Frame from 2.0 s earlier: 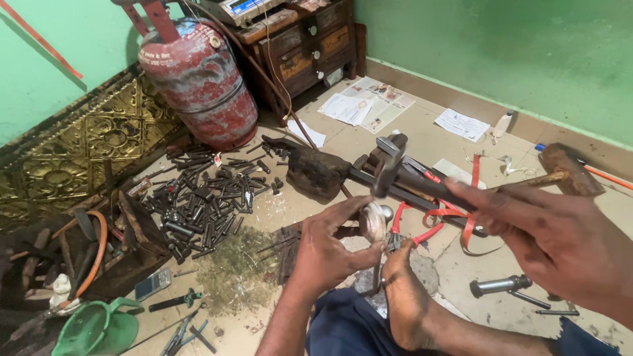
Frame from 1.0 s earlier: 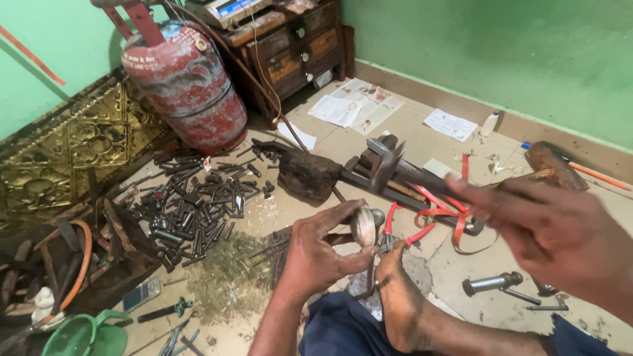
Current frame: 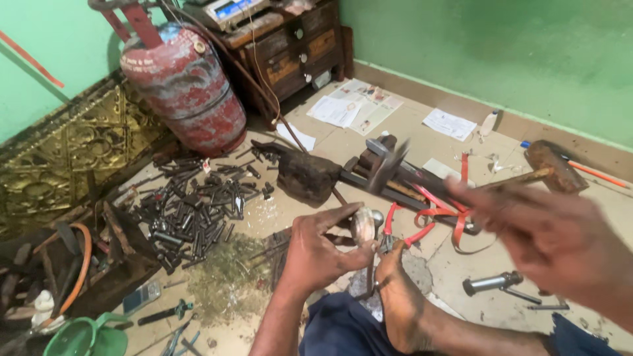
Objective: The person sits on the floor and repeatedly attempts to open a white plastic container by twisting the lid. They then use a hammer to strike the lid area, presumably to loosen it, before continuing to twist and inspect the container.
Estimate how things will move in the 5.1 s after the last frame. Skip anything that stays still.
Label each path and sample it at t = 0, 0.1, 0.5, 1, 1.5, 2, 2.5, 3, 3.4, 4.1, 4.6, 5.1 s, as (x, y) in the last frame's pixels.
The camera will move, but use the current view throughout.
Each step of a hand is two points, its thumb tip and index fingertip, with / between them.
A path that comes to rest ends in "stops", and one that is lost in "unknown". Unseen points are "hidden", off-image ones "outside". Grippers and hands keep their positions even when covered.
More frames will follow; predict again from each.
dark-handled steel hammer: (433, 184) (426, 191) (428, 189) (421, 198) (417, 208) (419, 208) (417, 211) (441, 184) (419, 206) (415, 215) stops
left hand: (370, 248)/(358, 204) (370, 248)/(358, 203) (369, 249)/(359, 204) (375, 257)/(360, 201) (375, 252)/(360, 202) (376, 244)/(356, 206) (376, 241)/(357, 203) (379, 257)/(357, 198) (379, 250)/(354, 200) (379, 241)/(354, 206) (378, 236)/(352, 211) (377, 246)/(358, 203)
right hand: (483, 228)/(449, 186) (481, 225)/(449, 181) (485, 227)/(448, 186) (489, 234)/(448, 189) (481, 241)/(442, 200) (481, 245)/(445, 203) (484, 257)/(437, 208) (491, 233)/(457, 189) (479, 247)/(442, 200) (490, 244)/(447, 200) (494, 249)/(451, 204) (489, 250)/(449, 203)

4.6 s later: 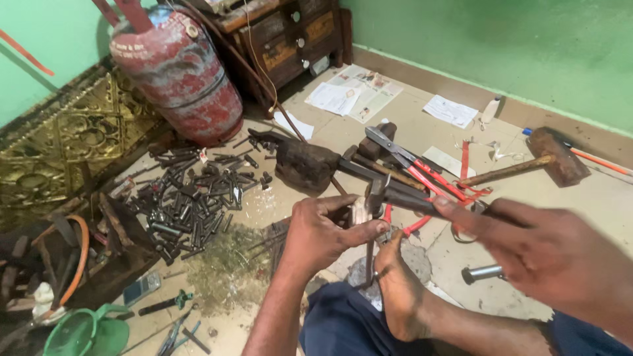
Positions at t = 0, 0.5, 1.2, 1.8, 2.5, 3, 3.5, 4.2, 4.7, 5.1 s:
dark-handled steel hammer: (420, 205) (418, 206) (442, 184) (418, 197) (418, 201) (415, 198) (418, 192) (399, 180) (436, 168) (418, 195)
left hand: (380, 228)/(353, 203) (379, 239)/(360, 194) (378, 248)/(364, 188) (375, 249)/(360, 187) (368, 240)/(355, 184) (364, 238)/(337, 166) (367, 235)/(338, 167) (378, 251)/(359, 185) (372, 247)/(356, 194) (370, 249)/(359, 193)
right hand: (498, 241)/(456, 196) (494, 242)/(454, 195) (485, 227)/(462, 184) (491, 248)/(449, 201) (495, 238)/(450, 195) (489, 248)/(440, 200) (486, 230)/(445, 189) (381, 225)/(390, 208) (492, 204)/(470, 159) (472, 221)/(441, 174)

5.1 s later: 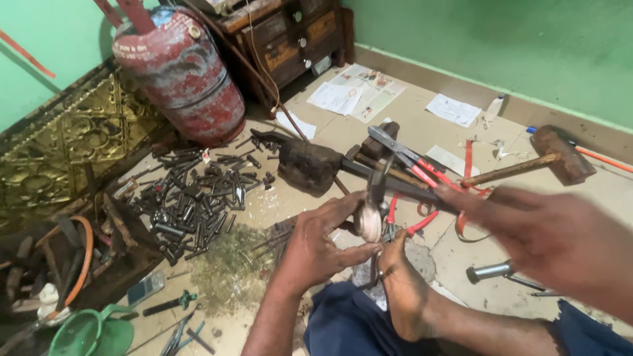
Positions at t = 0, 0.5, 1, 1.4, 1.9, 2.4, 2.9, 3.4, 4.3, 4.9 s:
dark-handled steel hammer: (423, 196) (434, 189) (440, 186) (424, 205) (444, 170) (435, 187) (425, 205) (424, 197) (424, 202) (425, 193)
round ridged silvery-white lid: (369, 222) (367, 218) (367, 216) (364, 212) (366, 215) (366, 212) stops
left hand: (375, 250)/(364, 193) (379, 247)/(364, 190) (377, 239)/(362, 195) (379, 230)/(360, 189) (384, 244)/(369, 184) (386, 235)/(370, 184) (386, 235)/(370, 181) (381, 238)/(370, 185) (385, 230)/(370, 181) (383, 237)/(367, 179)
right hand: (479, 222)/(447, 175) (489, 239)/(448, 180) (501, 246)/(459, 191) (497, 250)/(452, 200) (497, 218)/(474, 168) (489, 221)/(467, 176) (497, 251)/(452, 202) (479, 227)/(455, 183) (496, 249)/(454, 197) (491, 231)/(454, 184)

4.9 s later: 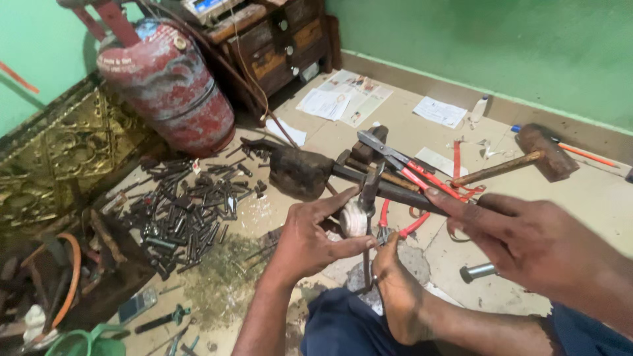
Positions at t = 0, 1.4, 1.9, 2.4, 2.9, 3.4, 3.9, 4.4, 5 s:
dark-handled steel hammer: (415, 200) (413, 195) (408, 201) (423, 170) (410, 193) (408, 196) (419, 173) (409, 188) (405, 194)
round ridged silvery-white lid: (353, 220) (351, 214) (350, 211) (349, 213) (350, 209) (349, 208) (351, 212) (349, 206) (348, 211)
left hand: (375, 247)/(357, 188) (369, 242)/(360, 192) (368, 232)/(355, 192) (366, 245)/(352, 189) (365, 235)/(351, 198) (366, 228)/(345, 199) (369, 240)/(355, 186) (369, 229)/(349, 188) (368, 240)/(351, 179)
right hand: (482, 236)/(443, 190) (464, 229)/(431, 181) (474, 245)/(435, 194) (468, 205)/(446, 161) (473, 228)/(436, 181) (465, 232)/(432, 191) (469, 207)/(443, 164) (466, 218)/(435, 177) (468, 235)/(429, 187)

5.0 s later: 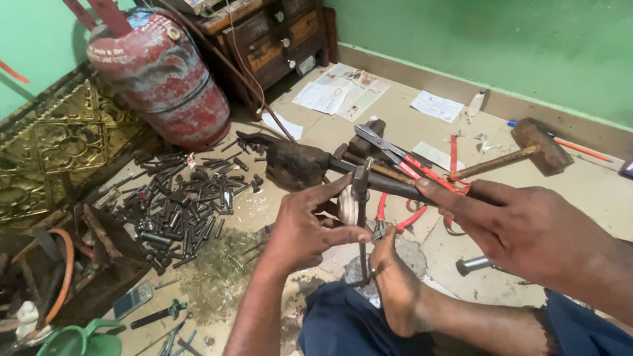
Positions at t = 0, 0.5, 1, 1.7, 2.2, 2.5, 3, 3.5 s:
dark-handled steel hammer: (405, 190) (407, 182) (407, 182) (405, 186) (471, 208) outside hidden hidden
round ridged silvery-white lid: (348, 207) (347, 201) (349, 197) (348, 197) (325, 227) (362, 312) outside outside
left hand: (369, 235)/(351, 174) (362, 225)/(348, 183) (367, 217)/(353, 193) (363, 211)/(355, 200) (342, 243)/(326, 221) (382, 331)/(356, 296) outside/(453, 353) outside
right hand: (468, 230)/(430, 183) (465, 212)/(430, 168) (474, 210)/(429, 167) (473, 215)/(429, 174) (510, 243)/(495, 218) outside outside outside

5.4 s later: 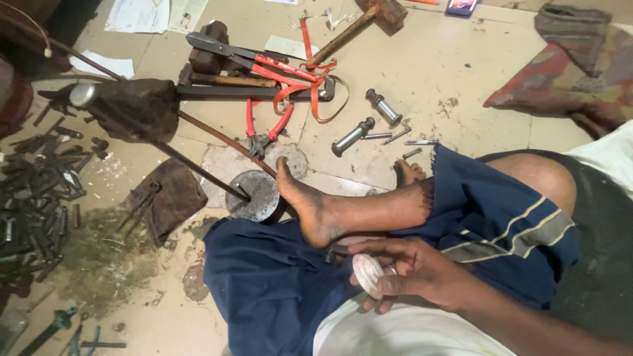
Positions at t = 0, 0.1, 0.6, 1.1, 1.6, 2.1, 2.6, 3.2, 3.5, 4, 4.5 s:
round ridged silvery-white lid: (368, 275) (369, 269) (356, 248) (400, 232) (385, 239) (390, 249) (393, 247) (392, 250) (391, 252) (386, 251) (386, 251)
small silvery-white jar: hidden hidden (318, 257) (357, 250) (359, 244) (371, 250) (377, 257) (378, 259) stops
right hand: (382, 287)/(350, 255) (381, 279)/(351, 249) (364, 267)/(339, 235) (408, 248)/(389, 217) (394, 270)/(380, 220) (400, 277)/(390, 227) (401, 274)/(391, 225) (398, 278)/(390, 229) (403, 285)/(388, 230) (405, 279)/(394, 237) (405, 280)/(395, 237)

